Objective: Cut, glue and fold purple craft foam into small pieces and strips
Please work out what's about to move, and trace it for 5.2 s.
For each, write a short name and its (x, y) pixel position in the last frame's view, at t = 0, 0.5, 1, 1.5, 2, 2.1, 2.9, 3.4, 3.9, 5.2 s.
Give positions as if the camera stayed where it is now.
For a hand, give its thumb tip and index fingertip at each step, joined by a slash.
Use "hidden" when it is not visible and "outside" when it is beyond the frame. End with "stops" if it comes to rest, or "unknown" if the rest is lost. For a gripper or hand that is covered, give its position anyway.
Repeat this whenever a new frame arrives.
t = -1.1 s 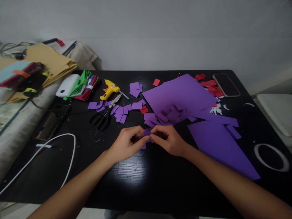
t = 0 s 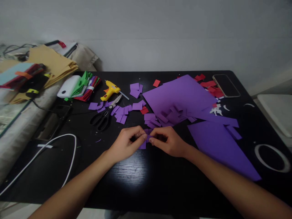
left hand: (146, 136)/(144, 141) (149, 140)/(149, 130) (146, 136)/(147, 130) (146, 135)/(146, 129) (145, 134)/(146, 127) (145, 133)/(146, 127) (147, 134)/(145, 128) (147, 134)/(145, 128) (146, 135)/(146, 128) (145, 134)/(145, 135)
right hand: (149, 140)/(151, 143) (150, 137)/(152, 140) (148, 137)/(147, 132) (149, 136)/(148, 129) (149, 135)/(147, 128) (148, 135)/(147, 128) (149, 135)/(151, 137) (149, 134)/(151, 137) (149, 135)/(150, 135) (149, 132)/(149, 134)

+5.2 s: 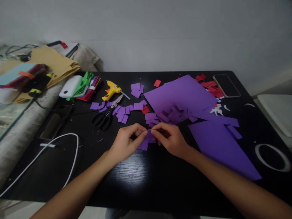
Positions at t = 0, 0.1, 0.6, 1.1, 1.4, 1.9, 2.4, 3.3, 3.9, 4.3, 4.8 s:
small folded purple foam piece: (149, 131) (150, 133) (149, 133) (150, 133) (152, 131) (152, 130) (152, 129) (143, 131) stops
small purple foam square: hidden hidden hidden hidden hidden hidden hidden (164, 119) (148, 132) stops
left hand: (147, 133)/(147, 135) (147, 134)/(147, 136) (144, 134)/(144, 137) (147, 135)/(147, 136) (144, 132)/(141, 138) (137, 120)/(139, 125) (145, 133)/(148, 130) (133, 122)/(133, 129) (146, 133)/(143, 136) stops
right hand: (151, 132)/(151, 134) (150, 133)/(150, 135) (152, 133)/(152, 136) (152, 133)/(152, 136) (154, 129)/(154, 132) (156, 126)/(157, 130) (156, 127)/(155, 130) (166, 115)/(166, 116) (151, 132)/(152, 131) (148, 134)/(151, 137) (149, 135)/(151, 139)

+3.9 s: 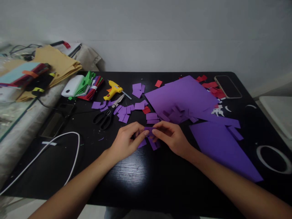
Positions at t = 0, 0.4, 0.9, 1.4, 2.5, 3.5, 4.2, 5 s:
small purple foam square: (149, 131) (150, 131) (149, 131) (149, 131) (149, 136) (151, 142) (154, 143) (144, 132)
left hand: (147, 132)/(143, 135) (146, 131)/(143, 137) (147, 132)/(145, 136) (148, 134)/(147, 137) (147, 138)/(143, 143) (151, 145)/(147, 150) (155, 150)/(156, 151) (143, 129)/(148, 124)
right hand: (151, 132)/(152, 131) (149, 134)/(152, 136) (150, 134)/(152, 138) (150, 133)/(151, 135) (149, 139)/(150, 140) (153, 141)/(150, 140) (164, 119)/(161, 125) (157, 129)/(156, 129)

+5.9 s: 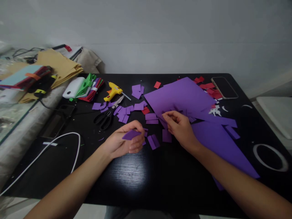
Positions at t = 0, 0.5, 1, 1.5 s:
small purple foam square: (131, 135) (122, 113) (119, 109) hidden
left hand: (138, 134)/(141, 131) (118, 110)/(121, 108) (119, 110)/(122, 107) (126, 114)/(129, 114)
right hand: (163, 115)/(162, 116) (160, 130)/(153, 131) (174, 131)/(173, 131) (185, 128)/(171, 127)

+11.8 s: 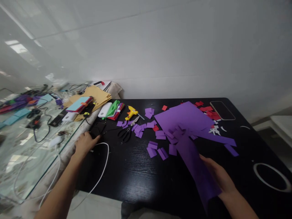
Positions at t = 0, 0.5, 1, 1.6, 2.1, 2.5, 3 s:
rectangular purple foam sheet: (198, 170) (204, 171) (199, 168) (196, 168) stops

